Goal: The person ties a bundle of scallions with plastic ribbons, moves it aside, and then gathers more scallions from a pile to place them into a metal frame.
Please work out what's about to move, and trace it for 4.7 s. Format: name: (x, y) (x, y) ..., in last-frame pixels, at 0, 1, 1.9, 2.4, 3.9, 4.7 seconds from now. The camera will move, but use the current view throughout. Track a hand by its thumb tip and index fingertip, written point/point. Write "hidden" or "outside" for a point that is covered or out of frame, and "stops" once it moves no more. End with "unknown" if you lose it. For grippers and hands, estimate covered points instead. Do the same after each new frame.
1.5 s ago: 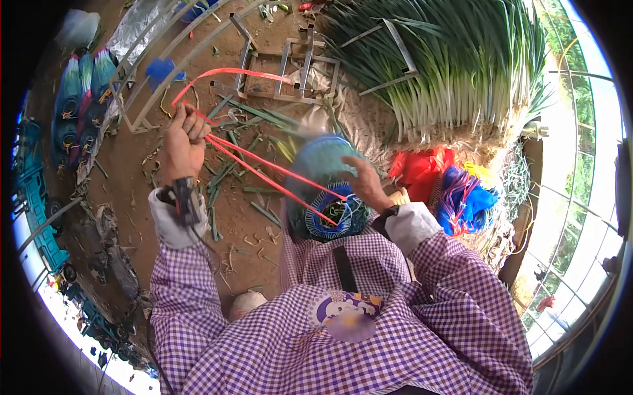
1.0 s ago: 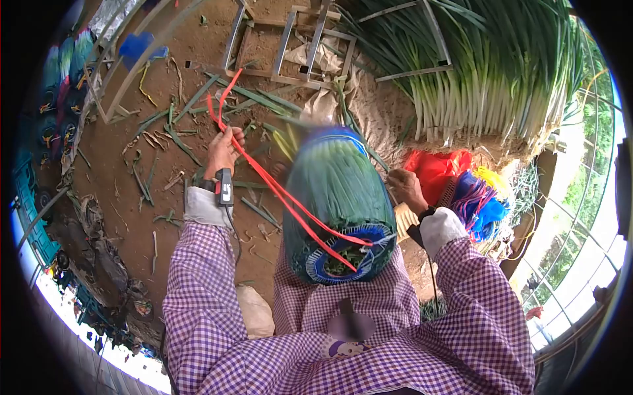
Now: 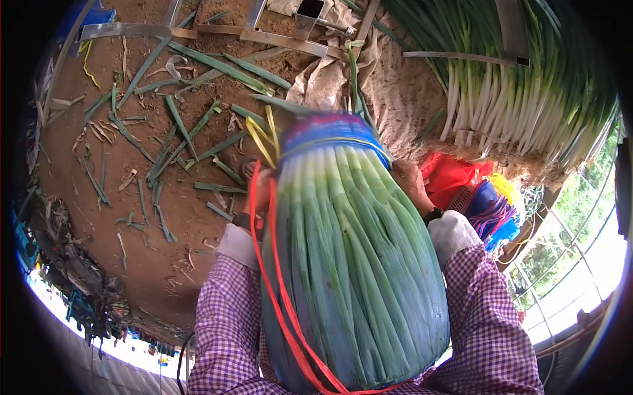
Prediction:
scallion bundle in blue mesh bag: (351, 252) (347, 254) (352, 273) (359, 286) (385, 363) (368, 319)
yellow plastic ribbon: (265, 138) (311, 205) (328, 274) (337, 263) (254, 351) (275, 285)
left hand: (273, 174)/(276, 169) (265, 212)/(272, 210) (266, 327)/(278, 328) (270, 324)/(280, 320) outside (248, 322)/(259, 311)
right hand: (390, 173)/(392, 171) (439, 282)/(439, 280) (449, 337)/(453, 336) (465, 321)/(464, 320) (465, 347)/(472, 346) (449, 355)/(459, 354)

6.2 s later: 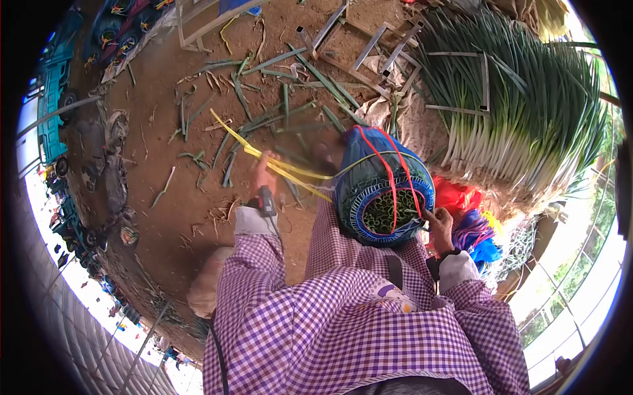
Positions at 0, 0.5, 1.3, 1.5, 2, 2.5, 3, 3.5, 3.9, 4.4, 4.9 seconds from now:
scallion bundle in blue mesh bag: (383, 186) (387, 187) (423, 220) (435, 231) (438, 247) (472, 313) hidden (464, 328) (467, 323) (468, 288) (423, 210)
red plastic ribbon: (392, 170) (392, 170) (392, 170) (392, 170) (392, 170) (392, 170) (392, 170) (392, 170) (392, 170) (392, 170) (409, 174)
yellow plastic ribbon: (277, 166) (273, 164) (345, 332) (354, 350) (363, 388) (360, 349) hidden (566, 257) (517, 298) (527, 223) (417, 191)
left hand: (263, 154)/(267, 150) (259, 156)/(267, 154) (347, 340)/(351, 350) (356, 357)/(358, 366) (364, 393)/(360, 394) outside unknown
right hand: (425, 211)/(431, 215) (425, 210)/(431, 215) (431, 208)/(436, 209) (428, 231)/(433, 228) (423, 223)/(430, 215) (372, 331)/(372, 309) unknown

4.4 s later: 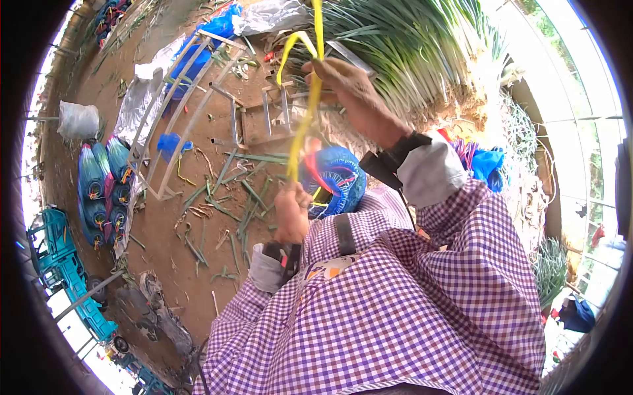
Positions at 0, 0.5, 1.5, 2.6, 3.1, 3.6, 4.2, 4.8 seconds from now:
scallion bundle in blue mesh bag: (333, 181) (322, 175) (317, 176) (327, 172) (323, 175) (318, 179) (319, 175) (324, 173)
red plastic ribbon: (315, 170) (308, 165) (300, 176) (303, 194) (289, 184) (284, 203) (286, 204) (288, 199)
yellow plastic ribbon: (309, 114) (283, 167) (290, 173) (288, 160) (317, 163) (315, 165) stops
left hand: (289, 179)/(298, 189) (279, 190)/(289, 200) (299, 181)/(307, 186) (296, 157)/(305, 167) (315, 195)/(314, 183) (315, 194)/(322, 191) (317, 194)/(314, 190) (322, 198)/(321, 198)
right hand: (314, 63)/(315, 84) (311, 181)/(317, 176) (305, 201)/(306, 196) (314, 202)/(312, 199) (315, 191)/(313, 197) (316, 185)/(315, 189) (317, 187)/(320, 196) (323, 187)/(322, 180)

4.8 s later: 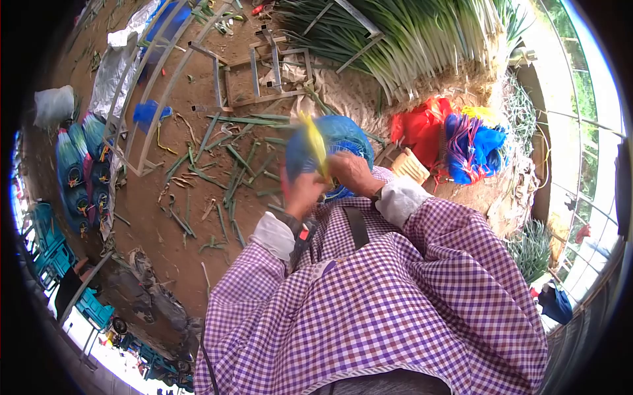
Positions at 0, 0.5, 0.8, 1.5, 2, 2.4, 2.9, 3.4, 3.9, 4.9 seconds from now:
scallion bundle in blue mesh bag: (331, 153) (331, 153) (331, 155) (337, 156) (345, 156) (337, 151) (347, 147) (339, 153) (336, 154) (333, 152)
red plastic ribbon: (286, 181) (287, 173) (330, 175) (311, 174) (318, 195) (305, 189) (335, 172) (305, 200) (296, 164) (319, 141)
yellow plastic ribbon: (316, 146) (317, 147) (314, 159) (337, 176) (341, 186) (342, 178) (351, 159) (307, 152) (309, 166) (299, 168)
left hand: (328, 182)/(325, 182) (321, 176)/(324, 180) (321, 176)/(323, 178) (293, 167)/(288, 169) (319, 183)/(324, 198) (274, 158)/(284, 167) (346, 172)/(347, 161) (312, 155)/(317, 158) (294, 144)/(285, 123) (326, 184)/(324, 158)
right hand: (330, 170)/(329, 163) (327, 187)/(326, 172) (338, 194)/(336, 180) (380, 177)/(381, 176) (375, 222)/(373, 218) (396, 177)/(396, 177) (373, 143)/(369, 141) (324, 171)/(317, 172) (322, 184)/(318, 181) (328, 171)/(328, 180)

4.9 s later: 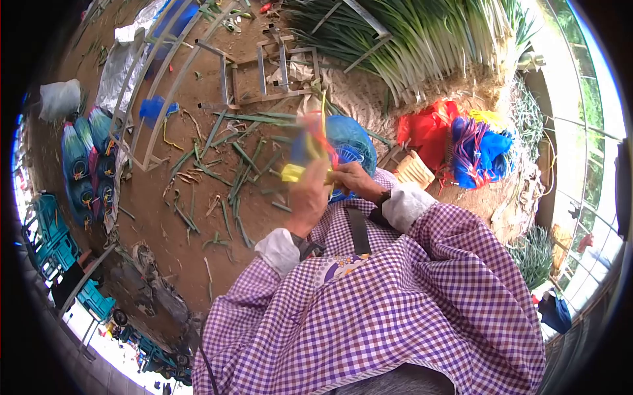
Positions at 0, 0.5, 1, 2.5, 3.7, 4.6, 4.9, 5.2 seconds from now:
scallion bundle in blue mesh bag: (336, 155) (335, 155) (335, 155) (339, 153) (355, 149) (353, 171) (354, 182) (362, 195)
red plastic ribbon: (322, 143) (327, 142) (327, 141) (322, 154) (370, 176) (372, 209) (353, 217) (348, 230)
yellow plastic ribbon: (302, 170) (318, 164) (315, 164) (330, 176) (314, 165) (322, 160) (326, 164) (336, 184)
left hand: (329, 187)/(327, 161) (340, 187)/(340, 176) (335, 182)/(335, 174) (331, 178)/(334, 180) (305, 171)/(288, 153) (318, 178)/(312, 149) (320, 184)/(317, 165) (326, 194)/(327, 181)
right hand: (331, 174)/(331, 182) (336, 167)/(333, 170) (334, 170)/(336, 175) (335, 184)/(335, 170) (408, 162)/(412, 156) (332, 185)/(339, 182) (329, 203)/(336, 197) (326, 220)/(336, 213)

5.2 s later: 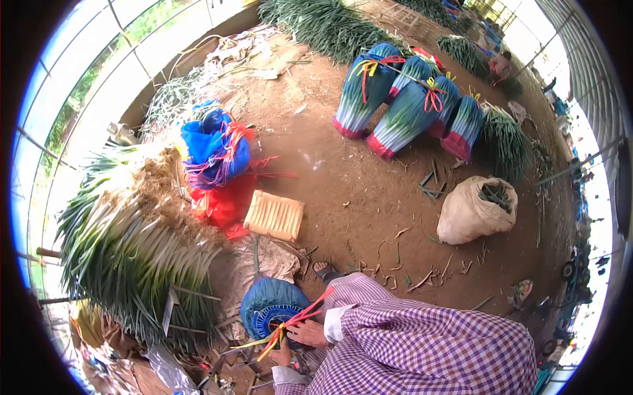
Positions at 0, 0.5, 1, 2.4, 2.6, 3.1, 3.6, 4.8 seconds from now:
scallion bundle in blue mesh bag: (274, 309) (284, 310) (287, 311) (335, 303) (375, 281) (448, 212) (476, 148) (482, 116)
red plastic ribbon: (307, 311) (314, 305) (317, 309) (341, 299) (372, 280) (444, 221) (491, 160) (492, 122)
yellow plastic ribbon: (271, 339) (272, 337) (267, 323) hidden hidden hidden (467, 153) (484, 126)
left hand: (286, 337)/(278, 336) (289, 340)/(270, 335) (293, 331)/(292, 325) (331, 260)/(320, 247) (383, 222)/(374, 211) (452, 178)/(447, 173) (476, 163)/(473, 162) (486, 127)/(483, 123)
right hand: (301, 338)/(292, 333) (300, 330)/(298, 325) (293, 331)/(293, 327) (360, 294)/(359, 292) (401, 271)/(399, 270) (436, 230)/(433, 230) (481, 168)/(479, 165) (490, 126)/(487, 124)

